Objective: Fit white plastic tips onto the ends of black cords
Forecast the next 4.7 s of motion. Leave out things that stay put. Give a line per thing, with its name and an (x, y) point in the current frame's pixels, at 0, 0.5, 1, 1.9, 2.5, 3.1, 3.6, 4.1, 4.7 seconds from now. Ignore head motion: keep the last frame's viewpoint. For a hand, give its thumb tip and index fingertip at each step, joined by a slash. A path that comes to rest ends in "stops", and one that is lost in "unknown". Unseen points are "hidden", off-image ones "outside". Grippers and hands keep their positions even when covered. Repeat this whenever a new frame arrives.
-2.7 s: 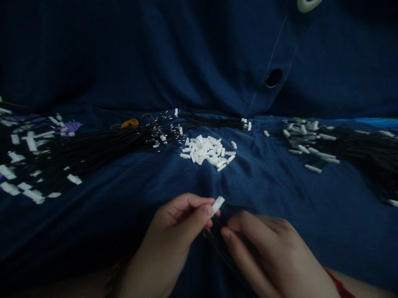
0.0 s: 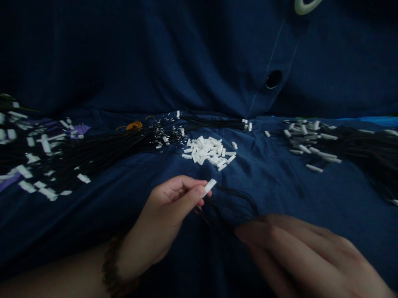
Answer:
looped black cords with white tip: (229, 209) (228, 208) (231, 219) (220, 219) (219, 221) (217, 218) (217, 196) (215, 202) (219, 204)
left hand: (206, 186)/(209, 188) (204, 186)/(207, 189) (210, 194)/(212, 200) (210, 199)/(213, 205) (212, 198)/(216, 203) (215, 206)/(219, 209) (194, 172)/(195, 173) (194, 174)/(197, 175) (200, 179)/(201, 181)

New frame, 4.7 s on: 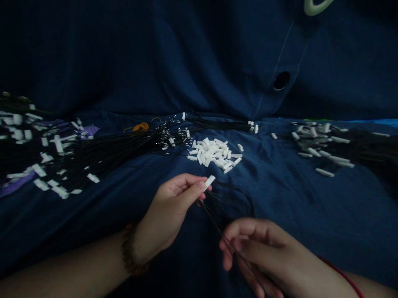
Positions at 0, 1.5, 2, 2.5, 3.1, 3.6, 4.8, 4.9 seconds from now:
looped black cords with white tip: (226, 207) (231, 215) (228, 223) (227, 224) (239, 214) (232, 217) (237, 214) (237, 214)
left hand: (208, 181)/(208, 183) (214, 192)/(217, 197) (221, 202)/(225, 211) (221, 203)/(223, 208) (211, 190)/(215, 197) (214, 193)/(217, 199) (211, 188)/(214, 194) (211, 189)/(213, 194)
right hand: (224, 235)/(221, 249) (247, 237)/(241, 232) (245, 233)/(243, 247) (242, 234)/(246, 254) unknown

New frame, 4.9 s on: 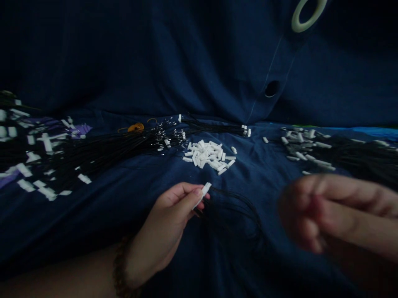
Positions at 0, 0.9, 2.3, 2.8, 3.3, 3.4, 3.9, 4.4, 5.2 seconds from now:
looped black cords with white tip: (230, 214) (218, 219) (220, 203) (218, 197) (222, 207) (218, 216) (215, 219) stops
left hand: (205, 189)/(208, 195) (210, 196)/(213, 202) (198, 182)/(202, 183) (194, 175)/(198, 177) (200, 183)/(203, 185) (204, 190)/(208, 194) (210, 201)/(214, 208) (211, 201)/(214, 207) (214, 205)/(216, 210)

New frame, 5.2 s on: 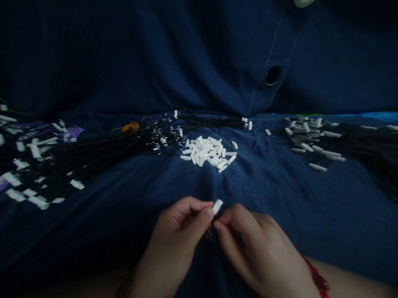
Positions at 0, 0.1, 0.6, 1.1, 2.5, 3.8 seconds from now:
looped black cords with white tip: (215, 225) (215, 225) (234, 228) (294, 136) hidden hidden
left hand: (215, 207)/(217, 213) (215, 208)/(217, 215) (230, 220)/(225, 215) (214, 119)/(206, 117) outside (118, 155)/(127, 135)
right hand: (221, 224)/(222, 235) (221, 225)/(221, 236) (261, 205)/(248, 200) unknown

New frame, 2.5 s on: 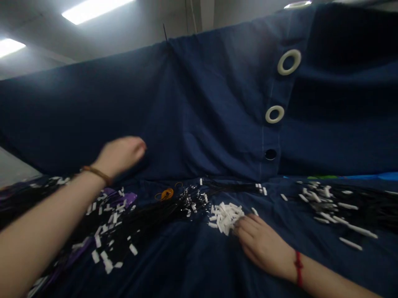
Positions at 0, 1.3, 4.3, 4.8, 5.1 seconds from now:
large bundle of black cords with metal ends: (155, 215) (155, 215) (164, 203) (156, 195) (163, 198)
left hand: (147, 152)/(145, 155) (165, 220)/(171, 202) (163, 204)/(163, 205) (154, 198)/(157, 201) (160, 203)/(162, 204)
right hand: (244, 240)/(233, 236) (237, 189)/(237, 185) unknown

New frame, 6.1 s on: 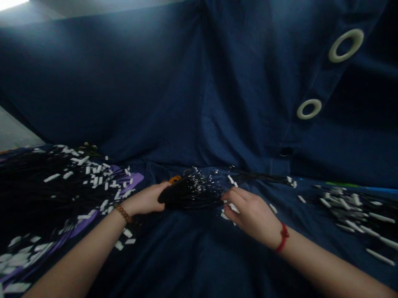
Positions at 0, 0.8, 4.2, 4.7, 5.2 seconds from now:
large bundle of black cords with metal ends: (177, 194) (165, 173) (165, 197) stops
small set of black cords with white end: (208, 204) (198, 204) (269, 275) (269, 280) (259, 286)
left hand: (166, 204)/(177, 192) (161, 186)/(161, 170) (259, 227)/(262, 226) (249, 218)/(254, 216) (252, 234)/(254, 235)
right hand: (227, 205)/(223, 204) (229, 200)/(227, 197) outside/(299, 276) unknown

